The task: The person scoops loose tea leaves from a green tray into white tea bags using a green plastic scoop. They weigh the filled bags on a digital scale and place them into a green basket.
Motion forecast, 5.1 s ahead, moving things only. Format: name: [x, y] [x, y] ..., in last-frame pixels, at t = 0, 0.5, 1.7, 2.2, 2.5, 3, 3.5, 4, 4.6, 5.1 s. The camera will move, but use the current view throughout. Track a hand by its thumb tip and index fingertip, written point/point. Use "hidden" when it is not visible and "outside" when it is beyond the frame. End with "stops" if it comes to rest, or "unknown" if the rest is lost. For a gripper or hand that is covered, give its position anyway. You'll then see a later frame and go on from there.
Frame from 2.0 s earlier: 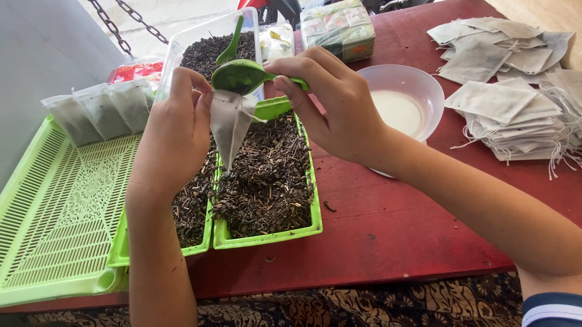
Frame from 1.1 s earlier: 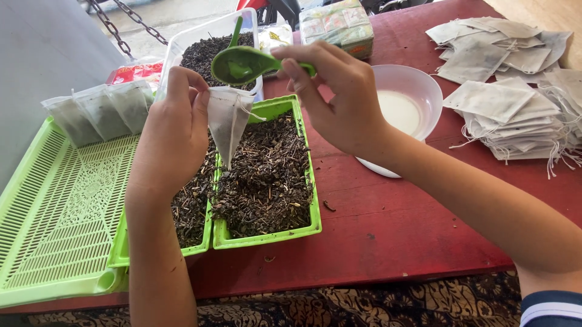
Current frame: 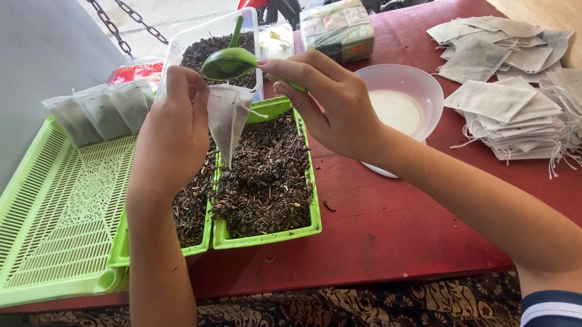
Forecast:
green plastic scoop: [251, 65] [282, 89] hidden hidden hidden [297, 135] stops
white drawstring tea bag: [227, 120] [222, 116] [253, 131] [254, 133] [255, 122] [259, 107] [253, 114] [252, 112] [253, 122] [245, 95]
left hand: [206, 92]/[198, 92] [196, 89]/[189, 89] [229, 102]/[229, 99] [228, 100]/[227, 93] [244, 112]/[232, 83] [228, 94]/[232, 80] [250, 118]/[247, 114] [243, 101]/[239, 105] [241, 101]/[233, 100] [223, 88]/[211, 90]
right hand: [281, 85]/[266, 66] [289, 80]/[288, 84] [255, 123]/[273, 105] [260, 117]/[280, 113] [262, 105]/[282, 109] [274, 82]/[279, 84] [268, 87]/[270, 87] [263, 111]/[276, 104] [268, 99]/[266, 107] [264, 129]/[255, 121]

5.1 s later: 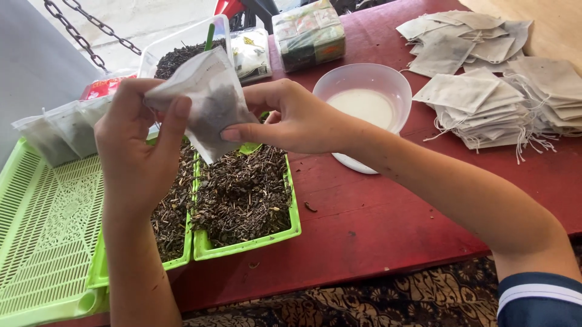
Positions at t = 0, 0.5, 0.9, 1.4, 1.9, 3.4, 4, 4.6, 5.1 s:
white drawstring tea bag: [206, 104] [200, 93] [201, 93] [200, 92] [208, 94] [194, 84] [194, 86] [207, 81] [327, 63]
left hand: [183, 99]/[172, 102] [214, 122]/[199, 130] [215, 122]/[210, 116] [210, 121]/[205, 120] [237, 140]/[233, 146] [219, 128]/[222, 150] [221, 131]/[219, 153] [228, 121]/[232, 153] [331, 105]/[323, 119]
right hand: [227, 138]/[219, 130] [226, 130]/[220, 123] [227, 132]/[217, 122] [228, 121]/[234, 119] [230, 114]/[236, 118] [237, 126]/[246, 134] [237, 123]/[264, 127] [247, 120]/[277, 124] [343, 70]/[347, 82]

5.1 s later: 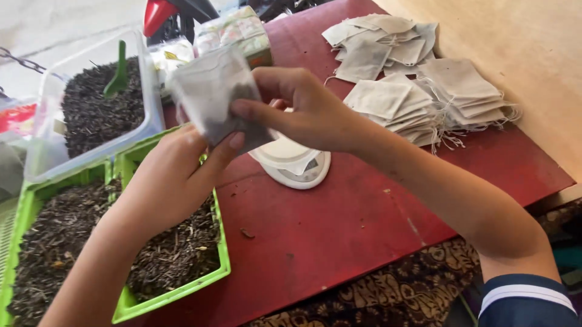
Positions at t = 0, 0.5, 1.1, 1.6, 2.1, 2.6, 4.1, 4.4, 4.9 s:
white drawstring tea bag: [221, 98] [277, 82] [269, 89] [271, 90] [267, 91] [267, 91] [267, 91] [267, 91] [269, 96]
left hand: [237, 139]/[238, 149] [269, 84]/[253, 81] [258, 85]/[243, 86] [262, 90]/[244, 86] [261, 110]/[246, 101] [283, 127]/[269, 111] [255, 114]/[240, 95] [233, 82]/[218, 60] [256, 70]/[247, 74]
right hand: [237, 106]/[248, 115] [284, 86]/[288, 82] [271, 86]/[279, 74] [279, 78]/[278, 65] [302, 84]/[297, 72] [319, 91]/[314, 82] [281, 80]/[284, 66] [255, 63]/[268, 55] [262, 65]/[268, 70]

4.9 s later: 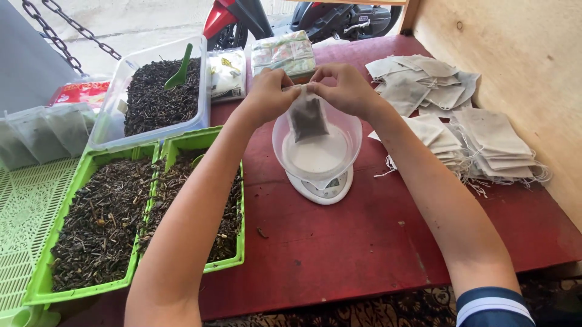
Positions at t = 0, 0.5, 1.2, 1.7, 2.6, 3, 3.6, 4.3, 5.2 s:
white drawstring tea bag: [307, 114] [310, 123] [307, 136] [288, 129] [289, 117] [277, 109] [292, 94] [293, 98] [305, 114]
left hand: [300, 88]/[291, 90] [299, 94]/[290, 96] [296, 146]/[276, 161] [283, 146]/[290, 146] [289, 152]/[277, 144] [284, 145]/[266, 142] [290, 152]/[281, 149] [278, 146]/[275, 143] [292, 160]/[283, 151]
right hand: [307, 86]/[311, 91] [325, 86]/[328, 88] [315, 120]/[341, 96] [290, 151]/[292, 121] [307, 139]/[295, 137] [294, 149]/[290, 141] [308, 134]/[304, 128] [299, 141]/[302, 134] [302, 138]/[297, 133]

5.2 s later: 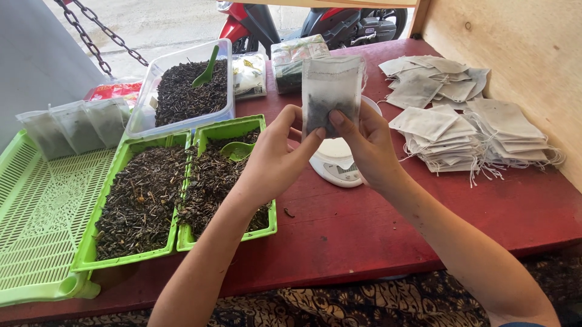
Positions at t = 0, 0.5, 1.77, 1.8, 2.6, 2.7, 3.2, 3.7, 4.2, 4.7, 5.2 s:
white drawstring tea bag: [332, 95] [330, 99] [82, 119] [87, 120] [111, 133] [111, 133] [99, 134] stops
white drawstring tea bag: [424, 123] [424, 123] [424, 123] [424, 123] [424, 123] [424, 123] [424, 123] [424, 123] [424, 123] [424, 123] [401, 120]
left hand: [322, 133]/[313, 127] [316, 124]/[311, 118] [49, 125]/[46, 124] [55, 126]/[52, 124] [83, 137]/[84, 144] [89, 138]/[84, 142] [109, 118]/[100, 120] [221, 125]/[216, 114] [263, 122]/[258, 106] [435, 189]/[434, 181] [422, 163]/[416, 119]
right hand: [332, 112]/[327, 108] [333, 116]/[328, 108] [61, 100]/[67, 96] [67, 101]/[72, 98] [104, 119]/[108, 105] [99, 115]/[99, 91] [199, 123]/[202, 111] [272, 136]/[267, 122] [339, 108]/[338, 87] [412, 135]/[425, 130] [416, 136]/[417, 137]

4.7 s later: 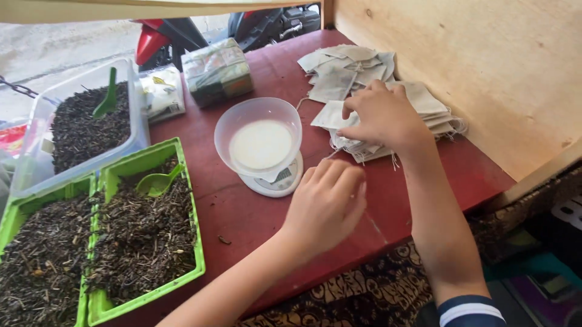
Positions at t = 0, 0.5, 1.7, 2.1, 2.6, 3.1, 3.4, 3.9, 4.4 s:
white drawstring tea bag: [333, 116] [328, 115] [354, 194] [339, 214] [298, 246] [229, 248] [201, 248] [179, 254] [125, 201]
left hand: [362, 188]/[359, 180] [352, 157]/[337, 116] [356, 172]/[356, 125] [340, 191]/[321, 157] [329, 231]/[312, 173] [239, 212]/[191, 168] [200, 215]/[149, 180] [176, 221]/[118, 194] [112, 194]/[110, 179]
right hand: [338, 130]/[350, 122] [345, 129]/[347, 129] [347, 162]/[346, 163] [320, 187]/[323, 190] [300, 209]/[288, 208] [219, 203]/[218, 208] [187, 210]/[188, 220] [153, 224]/[152, 233] [95, 164]/[96, 160]

